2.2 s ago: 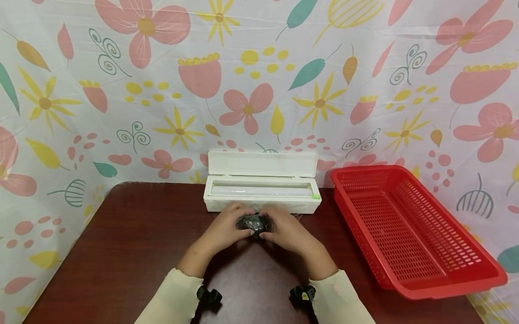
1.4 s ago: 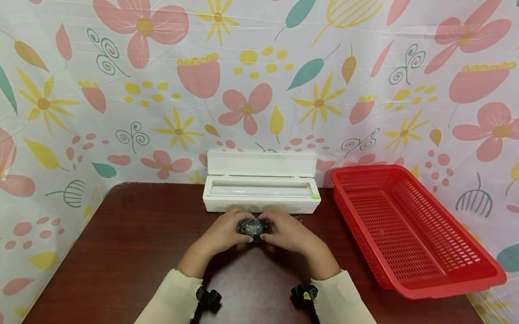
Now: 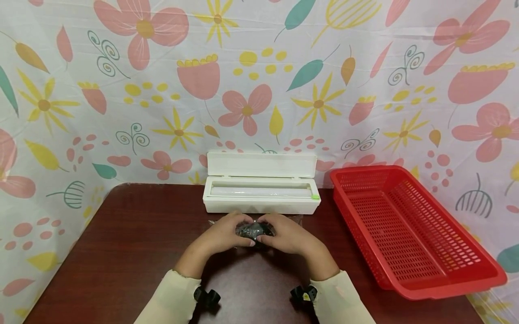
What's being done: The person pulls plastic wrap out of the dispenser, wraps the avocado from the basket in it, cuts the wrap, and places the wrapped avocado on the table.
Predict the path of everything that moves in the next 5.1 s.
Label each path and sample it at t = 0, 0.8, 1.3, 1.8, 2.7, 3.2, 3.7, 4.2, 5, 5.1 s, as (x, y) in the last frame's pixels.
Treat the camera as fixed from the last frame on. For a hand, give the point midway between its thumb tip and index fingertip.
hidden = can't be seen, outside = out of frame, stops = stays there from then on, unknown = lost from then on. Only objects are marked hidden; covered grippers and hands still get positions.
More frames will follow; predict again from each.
left hand: (262, 234) (263, 231) (262, 229) (262, 230) (261, 227) (262, 235) (263, 234) (265, 224) (267, 220) (267, 220)
right hand: (266, 231) (266, 231) (266, 235) (265, 231) (264, 230) (264, 229) (265, 225) (264, 208) (266, 205) (267, 205)

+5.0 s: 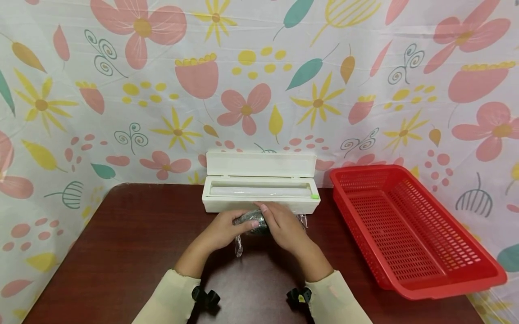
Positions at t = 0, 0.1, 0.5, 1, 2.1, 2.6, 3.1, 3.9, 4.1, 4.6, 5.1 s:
right hand: (266, 205) (266, 205) (269, 202) (272, 202) (272, 199) (276, 199) (273, 201) (268, 204) (268, 204) (268, 204) (261, 207)

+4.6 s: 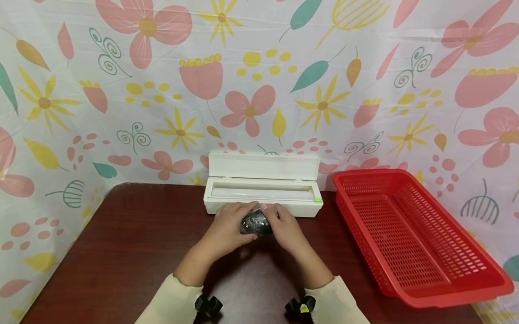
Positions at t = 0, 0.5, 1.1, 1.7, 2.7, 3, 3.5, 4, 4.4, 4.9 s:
dark green avocado: (256, 222) (256, 224) (256, 224) (255, 220) (264, 211) (264, 210) (262, 212) (260, 214) (257, 215) (255, 218)
clear plastic wrap sheet: (255, 221) (254, 224) (255, 224) (254, 219) (261, 210) (261, 210) (259, 211) (258, 213) (256, 214) (255, 218)
left hand: (266, 220) (266, 224) (266, 222) (257, 217) (250, 199) (251, 200) (253, 198) (256, 198) (259, 199) (265, 206)
right hand: (270, 206) (264, 210) (264, 209) (270, 208) (280, 199) (280, 199) (278, 199) (273, 202) stops

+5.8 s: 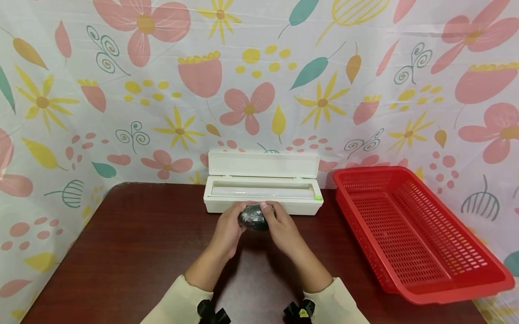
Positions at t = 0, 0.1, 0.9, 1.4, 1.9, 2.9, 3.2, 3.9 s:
dark green avocado: (255, 217) (254, 217) (254, 220) (255, 219) (256, 219) (254, 228) stops
clear plastic wrap sheet: (254, 216) (254, 216) (253, 219) (254, 218) (256, 218) (254, 227) stops
left hand: (259, 204) (259, 205) (260, 206) (258, 206) (260, 209) (259, 217) stops
right hand: (269, 203) (269, 203) (267, 205) (268, 205) (270, 205) (266, 217) stops

